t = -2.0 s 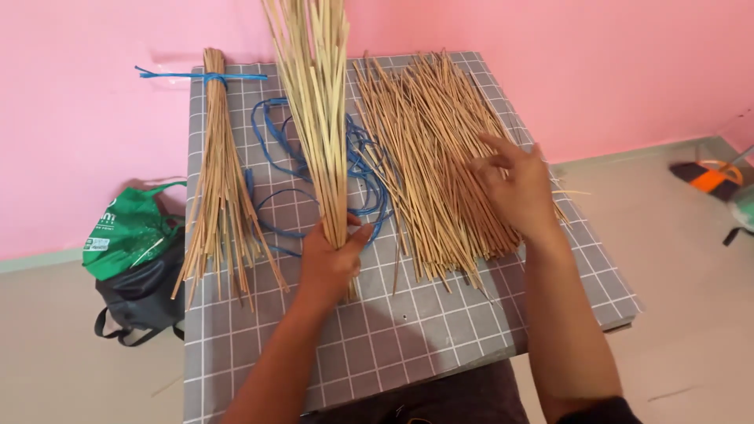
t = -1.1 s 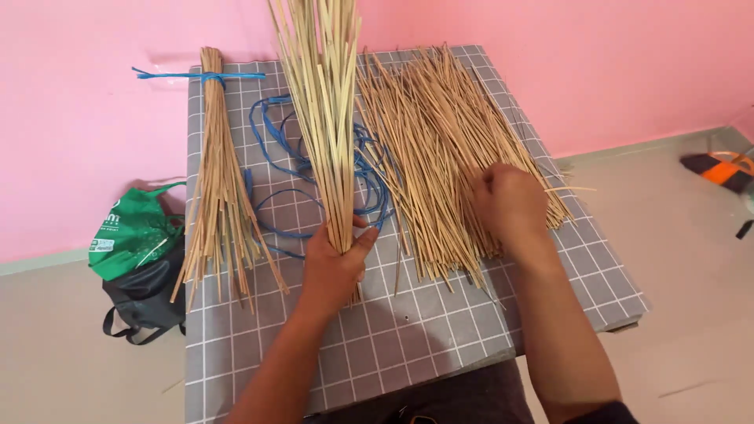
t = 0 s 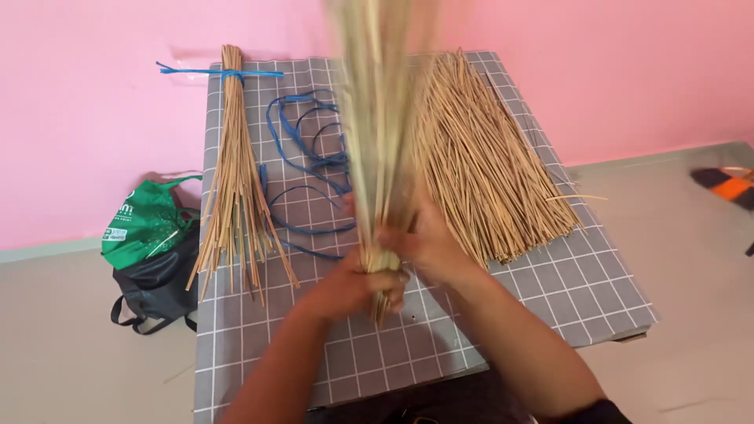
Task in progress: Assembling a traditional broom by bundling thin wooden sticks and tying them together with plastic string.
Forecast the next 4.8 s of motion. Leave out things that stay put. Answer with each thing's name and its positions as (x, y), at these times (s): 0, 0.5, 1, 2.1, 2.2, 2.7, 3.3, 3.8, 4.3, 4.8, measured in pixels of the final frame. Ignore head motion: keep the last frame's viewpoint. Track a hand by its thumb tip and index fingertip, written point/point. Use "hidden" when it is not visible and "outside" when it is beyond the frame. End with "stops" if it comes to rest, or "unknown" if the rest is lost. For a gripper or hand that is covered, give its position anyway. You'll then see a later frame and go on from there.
large bundle of thin pale sticks: (382, 135) (384, 117) (327, 118) (340, 129) (345, 130) (374, 142) (440, 119) (359, 126) (326, 122) (327, 130)
left hand: (401, 282)/(397, 283) (397, 244)/(365, 222) (382, 220)/(379, 212) (392, 233)/(398, 223) (394, 231)/(399, 224) (414, 245)/(412, 252) (405, 273)/(394, 249) (385, 230)/(383, 220) (395, 230)/(396, 221) (392, 230)/(398, 222)
right hand: (364, 236)/(376, 172) (349, 211)/(343, 219) (434, 169)/(438, 165) (504, 166)/(503, 165) (482, 173)/(479, 171) (398, 218)/(397, 211) (351, 214)/(349, 189) (427, 167)/(425, 150) (485, 188)/(500, 198) (519, 165)/(520, 158)

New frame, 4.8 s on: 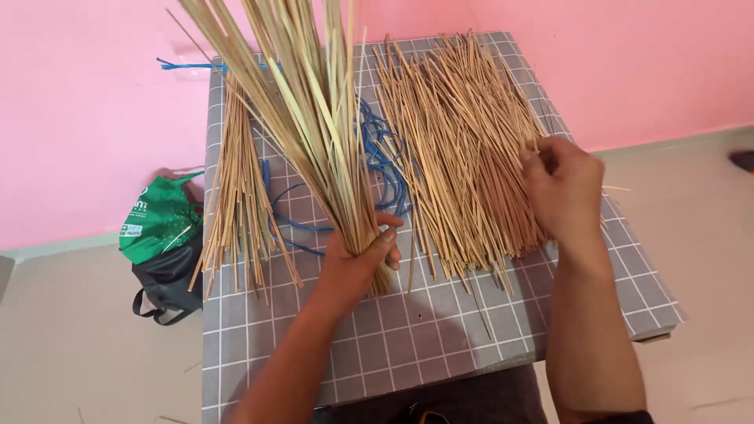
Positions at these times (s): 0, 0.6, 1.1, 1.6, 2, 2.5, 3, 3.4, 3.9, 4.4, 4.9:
large bundle of thin pale sticks: (320, 130) (315, 138) (326, 146) (322, 135) (266, 132) (367, 117) (337, 122) (353, 134) (400, 147) (292, 130) (323, 128)
left hand: (392, 231)/(398, 222) (378, 219)/(381, 222) (395, 232)/(400, 220) (411, 241)/(402, 221) (371, 214)/(373, 218) (392, 213)/(394, 216) (392, 224)/(398, 223) (403, 236)/(413, 229) (427, 285)/(432, 277) (384, 226)/(393, 215) (388, 224)/(394, 215)
right hand: (526, 159)/(527, 151) (384, 246)/(378, 240) (392, 225)/(388, 220) (400, 222)/(405, 220) (477, 177)/(482, 171) (470, 195)/(483, 200) (485, 174)/(482, 147) (437, 204)/(437, 191) (412, 224)/(419, 191) (471, 208)/(472, 204) (437, 222)/(446, 221)

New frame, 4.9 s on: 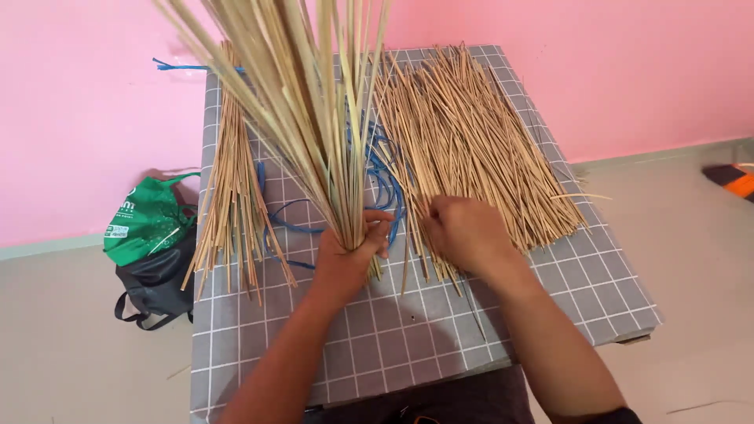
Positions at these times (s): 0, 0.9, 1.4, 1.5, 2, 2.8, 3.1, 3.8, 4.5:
large bundle of thin pale sticks: (320, 130) (293, 135) (285, 132) (275, 133) (292, 139) (307, 139) (316, 137) (293, 132) (316, 138)
left hand: (383, 225)/(389, 217) (376, 221)/(384, 216) (373, 216)/(379, 213) (364, 214)/(371, 209) (365, 215)/(374, 210) (375, 222)/(382, 216) (380, 221)/(380, 212) (381, 222)/(385, 221) (382, 225)/(390, 221)
right hand: (430, 223)/(439, 222) (443, 201)/(430, 193) (437, 201)/(431, 199) (462, 189)/(460, 187) (435, 215)/(454, 218) (443, 199)/(437, 178) (385, 235)/(386, 219) (492, 189)/(497, 189) (497, 166)/(498, 163)

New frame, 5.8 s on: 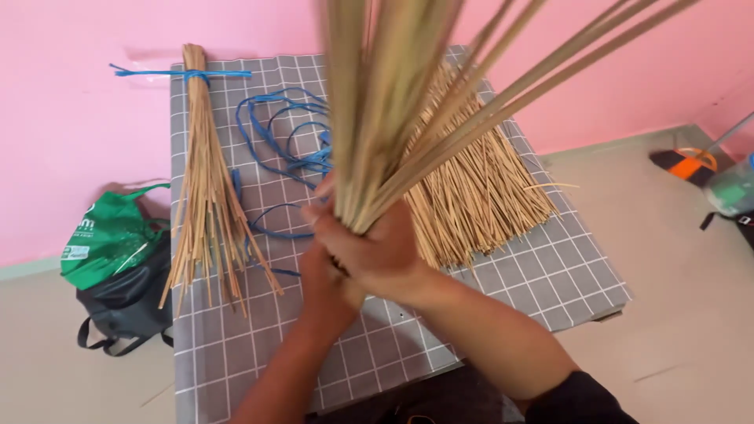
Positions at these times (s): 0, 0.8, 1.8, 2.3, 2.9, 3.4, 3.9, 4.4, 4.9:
large bundle of thin pale sticks: (383, 118) (300, 133) (292, 134) (295, 138) (301, 142) (302, 143) (298, 139) (299, 146) (356, 143)
small bunch of thin sticks: hidden hidden hidden (451, 137) (426, 143) (433, 135) (468, 111) (421, 110) (398, 145)
left hand: (371, 264)/(359, 221) (379, 228)/(372, 230) (371, 228)/(371, 230) (371, 230)/(369, 230) (372, 228)/(370, 228) (372, 229)/(371, 230) (373, 232)/(370, 231) (374, 234)/(378, 231) (381, 246)/(378, 230)
right hand: (310, 216)/(316, 191) (480, 193)/(492, 195) (476, 189)/(480, 185) (480, 183)/(476, 177) (448, 191)/(457, 184) (461, 186)/(462, 177) (473, 166)/(463, 152) (405, 179)/(396, 171) (382, 208)/(376, 192)

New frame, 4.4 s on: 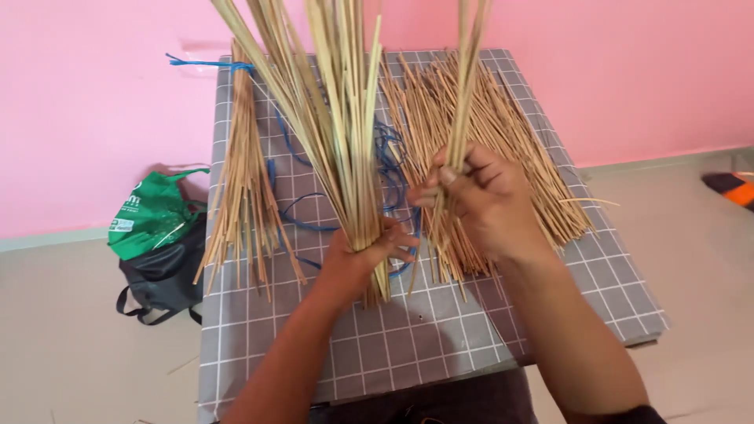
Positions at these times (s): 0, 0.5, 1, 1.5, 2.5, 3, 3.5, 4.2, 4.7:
large bundle of thin pale sticks: (336, 135) (392, 136) (374, 136) (440, 136) (432, 121) (396, 130) (341, 133) stops
small bunch of thin sticks: (462, 106) (434, 141) hidden hidden hidden hidden hidden hidden hidden
left hand: (401, 228)/(406, 226) (407, 241)/(405, 225) (417, 245)/(412, 233) (426, 295)/(421, 286) (392, 253)/(387, 218) (407, 236)/(407, 230) (399, 229)/(398, 223) stops
right hand: (438, 175)/(430, 167) (412, 203)/(407, 186) (402, 208)/(396, 211) (379, 278)/(369, 205) (344, 231)/(361, 204) (492, 189)/(499, 190) (486, 207)/(495, 192) (522, 188)/(531, 184) (541, 172)/(545, 170)

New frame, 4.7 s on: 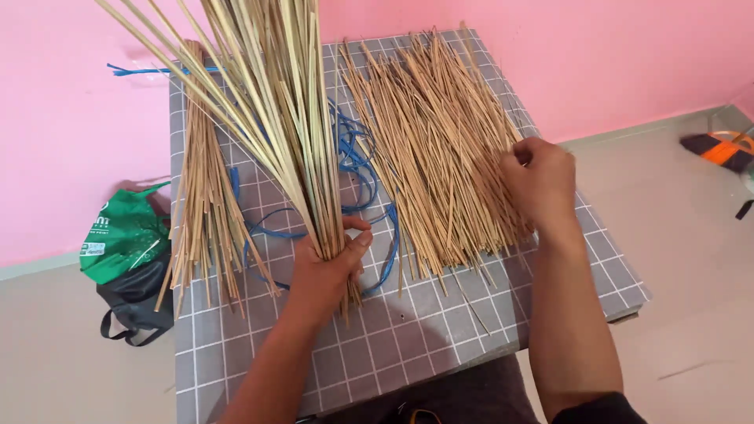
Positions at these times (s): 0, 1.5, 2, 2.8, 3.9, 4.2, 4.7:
large bundle of thin pale sticks: (297, 135) (323, 139) (379, 125) (378, 118) (229, 144) (157, 153) (208, 140)
long blue plastic string: (351, 163) (351, 163) (351, 163) (351, 163) (321, 152) stops
left hand: (367, 235)/(366, 229) (379, 279)/(377, 255) (383, 277)/(360, 221) (373, 253)/(362, 241) (314, 221)/(317, 218) (274, 211)/(275, 218) (296, 209)/(296, 239)
right hand: (509, 159)/(513, 156) (340, 258)/(364, 146) (308, 236)/(306, 186) (303, 226)/(311, 193) (353, 243)/(341, 242) (447, 173)/(435, 164) (394, 208)/(373, 184)

